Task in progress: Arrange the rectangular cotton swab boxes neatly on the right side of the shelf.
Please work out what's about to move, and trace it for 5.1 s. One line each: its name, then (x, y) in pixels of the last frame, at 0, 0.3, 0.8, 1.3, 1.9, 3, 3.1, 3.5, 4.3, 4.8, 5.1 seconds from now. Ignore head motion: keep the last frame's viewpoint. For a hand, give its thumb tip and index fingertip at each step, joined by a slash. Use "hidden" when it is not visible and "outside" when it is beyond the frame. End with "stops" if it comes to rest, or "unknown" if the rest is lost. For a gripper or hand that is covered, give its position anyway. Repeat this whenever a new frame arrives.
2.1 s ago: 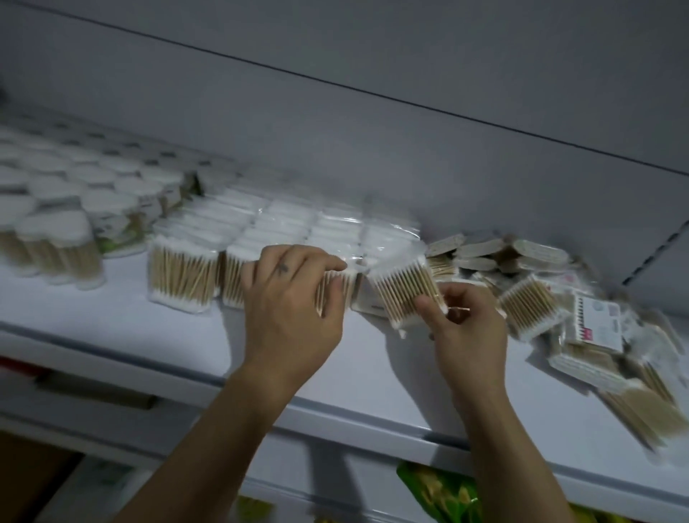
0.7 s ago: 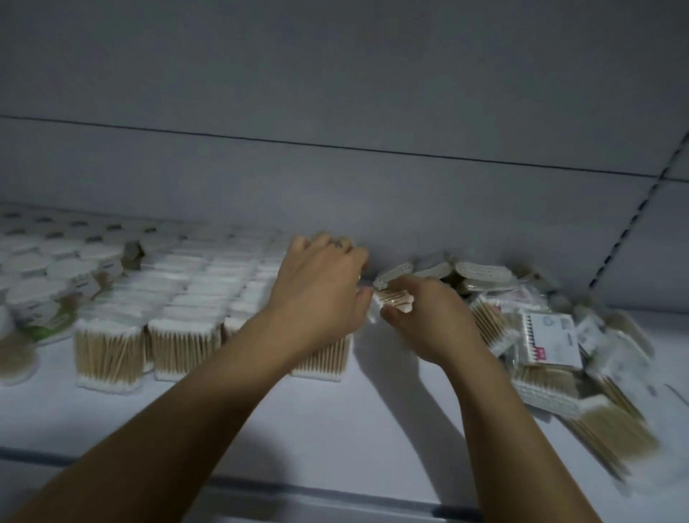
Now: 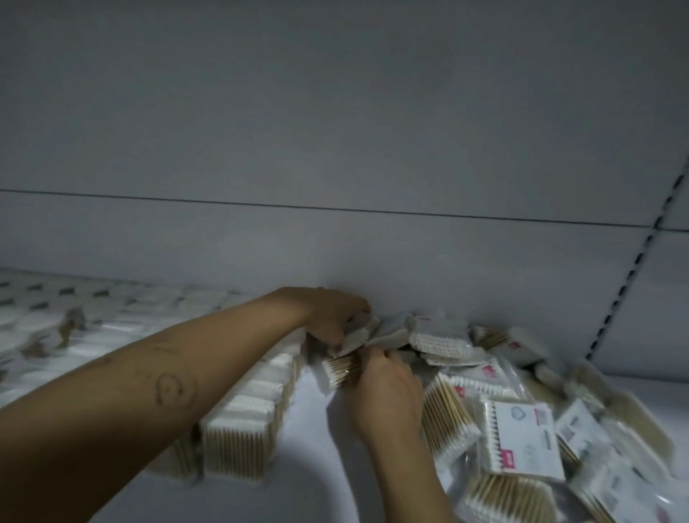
rectangular cotton swab pack: (339, 371) (324, 367) (324, 367) (324, 367) (324, 367) (324, 367) (324, 367) (324, 367) (327, 367) (340, 360) (323, 338)
rectangular cotton swab pack: (355, 336) (363, 320) (322, 301) (328, 311) (330, 328) (297, 316) (297, 316) (297, 316) hidden hidden hidden
rectangular cotton swab pack: hidden hidden hidden (375, 329) (375, 329) (356, 317) (339, 306) (343, 294) (334, 333) (330, 336) hidden
left hand: (339, 350)/(368, 313) (360, 331)/(369, 316) (323, 310)/(345, 274) (338, 306)/(342, 289) (339, 315)/(340, 300) (358, 274)/(362, 268) (356, 272)/(360, 262) (351, 290)/(355, 261) (342, 321)/(341, 310) (334, 325)/(339, 312) (351, 320)/(369, 303)
right hand: (364, 374)/(365, 353) (351, 346)/(372, 312) (340, 303)/(333, 289) (336, 326)/(357, 337) (335, 373)/(343, 352) (370, 333)/(364, 307) (361, 334)/(338, 308) (341, 310)/(367, 285) (302, 380)/(347, 355) (362, 346)/(362, 330) (369, 333)/(351, 315)

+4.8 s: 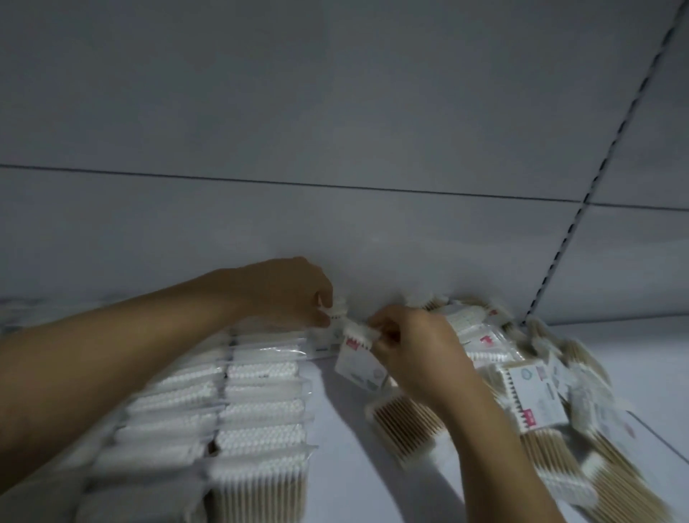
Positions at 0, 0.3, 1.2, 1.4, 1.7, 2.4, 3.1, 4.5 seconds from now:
rectangular cotton swab pack: (363, 357) (351, 336) (332, 346) (331, 346) (342, 362) (391, 403) hidden hidden
rectangular cotton swab pack: (407, 426) (407, 426) (407, 426) (407, 426) (407, 426) (417, 431) (338, 352) (335, 357)
left hand: (329, 319)/(328, 304) (367, 311)/(381, 290) (330, 326)/(327, 312) (328, 321)/(323, 307) (359, 355)/(345, 314) (416, 400)/(422, 416) (372, 470)/(365, 407) (516, 416)/(480, 368)
right hand: (375, 337)/(367, 320) (387, 322)/(369, 306) (382, 307)/(385, 282) (395, 324)/(390, 296) (433, 391)/(423, 357) (449, 462)/(430, 383) (345, 336)/(348, 319) (567, 418)/(549, 387)

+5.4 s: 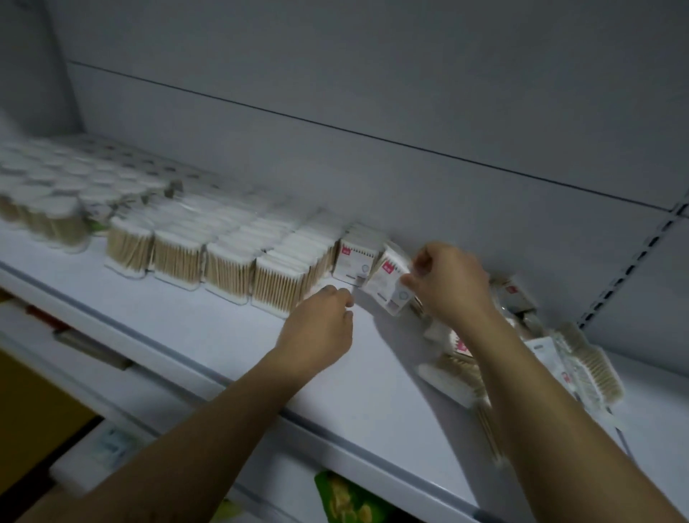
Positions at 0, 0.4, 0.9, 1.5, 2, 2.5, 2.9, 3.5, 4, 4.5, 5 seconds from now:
rectangular cotton swab pack: (390, 280) (352, 266) (350, 267) (350, 267) hidden hidden hidden hidden hidden hidden hidden
rectangular cotton swab pack: hidden hidden hidden (473, 327) (408, 301) (347, 275) stops
rectangular cotton swab pack: (453, 271) (453, 271) (453, 271) (453, 271) (453, 271) (453, 271) (453, 271) (478, 241) (535, 267) (522, 281) (400, 296)
left hand: (349, 307)/(351, 293) (344, 308)/(348, 302) (369, 318)/(371, 297) (476, 347)/(463, 300) (403, 286)/(408, 244) (349, 320)/(357, 298) (360, 311)/(366, 290) (416, 280)/(410, 258) (469, 300)/(460, 269) (513, 265)/(516, 292) (367, 314)/(370, 292)
right hand: (403, 276)/(416, 272) (361, 252)/(367, 246) (387, 264)/(391, 234) (473, 346)/(502, 292) (415, 297)/(428, 276) (356, 270)/(371, 260) (370, 265)/(380, 240) (485, 252)/(485, 240) (540, 270)/(559, 273) (534, 306)/(538, 277) (403, 288)/(415, 276)

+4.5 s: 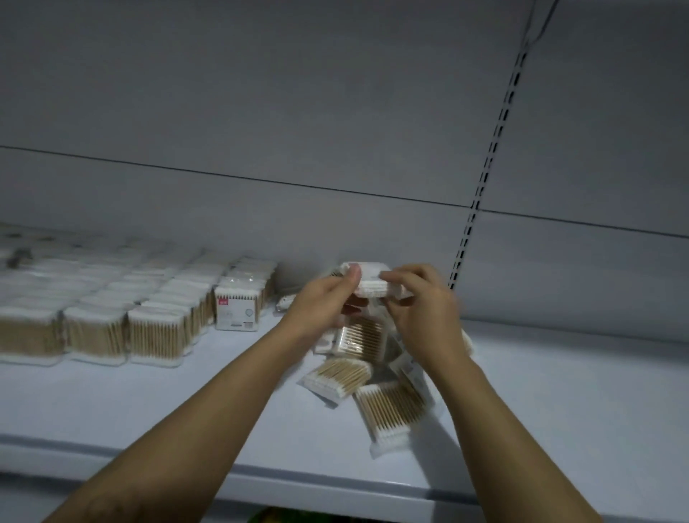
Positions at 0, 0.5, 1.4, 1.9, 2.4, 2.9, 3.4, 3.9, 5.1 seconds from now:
rectangular cotton swab pack: (368, 279) (277, 315) (232, 314) (232, 314) (232, 314) (232, 314) hidden hidden hidden
rectangular cotton swab pack: (360, 339) hidden hidden (360, 333) (346, 312) (262, 332) (224, 323) stops
rectangular cotton swab pack: (338, 378) (338, 378) (338, 378) (338, 378) (338, 378) (338, 378) (338, 378) (338, 378) (277, 342)
left hand: (357, 268)/(368, 289) (253, 339)/(254, 318) (265, 348)/(269, 319) (358, 334)/(340, 304) (325, 338)/(332, 324) (220, 359)/(218, 337) (197, 344)/(194, 325) (303, 365)/(301, 337) (234, 344)/(241, 370)
right hand: (384, 298)/(381, 274) (279, 307)/(289, 295) (286, 305)/(293, 280) (373, 335)/(371, 302) (363, 300)/(360, 301) (273, 332)/(280, 314) (237, 312)/(246, 297) (322, 338)/(319, 312) (289, 341)/(285, 328)

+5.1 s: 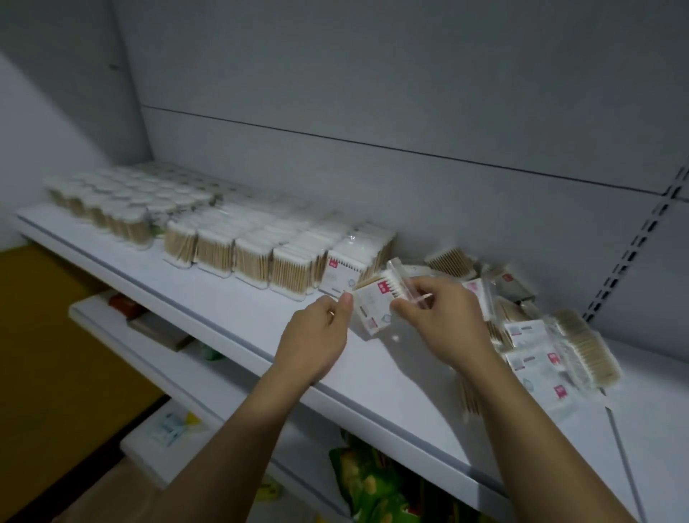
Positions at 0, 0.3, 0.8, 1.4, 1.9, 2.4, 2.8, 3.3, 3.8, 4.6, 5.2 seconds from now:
rectangular cotton swab pack: (382, 300) (343, 279) (331, 281) (331, 280) (331, 280) (331, 280) hidden hidden hidden hidden hidden
rectangular cotton swab pack: (487, 399) (487, 399) (487, 399) (489, 399) (491, 400) (402, 316) (334, 282) (322, 288) stops
rectangular cotton swab pack: (410, 270) (410, 270) (410, 270) (410, 270) (410, 270) (410, 270) (410, 270) (410, 270) (410, 270) (430, 253) (421, 229)
left hand: (346, 290)/(348, 315) (302, 295)/(295, 286) (306, 304)/(306, 296) (381, 313)/(388, 292) (507, 429)/(500, 382) (434, 357)/(404, 279) (309, 293)/(302, 274) (298, 278)/(303, 274) (367, 256)/(372, 244) (435, 246)/(439, 239) (413, 219)/(420, 213)
right hand: (394, 301)/(392, 288) (356, 266)/(360, 254) (343, 279)/(343, 262) (429, 318)/(440, 287) (509, 406)/(509, 384) (404, 310)/(415, 320) (338, 269)/(345, 257) (322, 278)/(329, 262) (407, 280)/(425, 263) (434, 292)/(447, 274) (427, 276)/(447, 253)

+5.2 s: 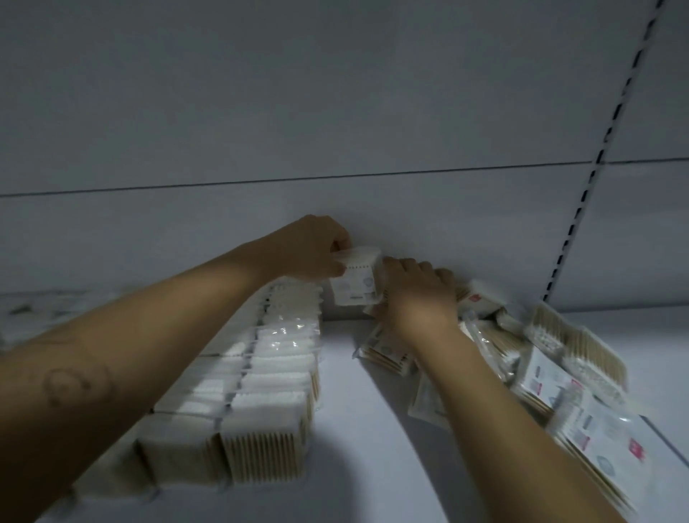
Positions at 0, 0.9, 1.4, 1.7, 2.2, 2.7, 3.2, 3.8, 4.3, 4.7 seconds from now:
rectangular cotton swab pack: (356, 276) (352, 309) (346, 309) (345, 309) (342, 313) (342, 313) hidden hidden hidden hidden
rectangular cotton swab pack: (395, 303) (381, 310) (389, 317) (393, 318) (382, 277) (376, 275) (363, 308) (351, 315) (350, 315) (352, 322)
rectangular cotton swab pack: (386, 350) (386, 350) (386, 350) (386, 350) (386, 350) (386, 350) (386, 350) (378, 347) (375, 353) (377, 326)
left hand: (340, 266)/(344, 252) (347, 287)/(347, 284) (338, 289)/(344, 282) (340, 298)/(355, 271) (349, 249)/(347, 219) (368, 263)/(361, 260) (368, 295)/(372, 269) (344, 295)/(353, 280) (342, 297)/(351, 284) (367, 288)/(357, 265)
right hand: (384, 330)/(397, 292) (399, 338)/(396, 320) (420, 323)/(421, 329) (420, 312)/(416, 303) (401, 272)/(401, 267) (390, 304)/(403, 272) (380, 324)/(420, 264) (378, 350)/(398, 326) (377, 355)/(397, 329) (374, 353)/(400, 312)

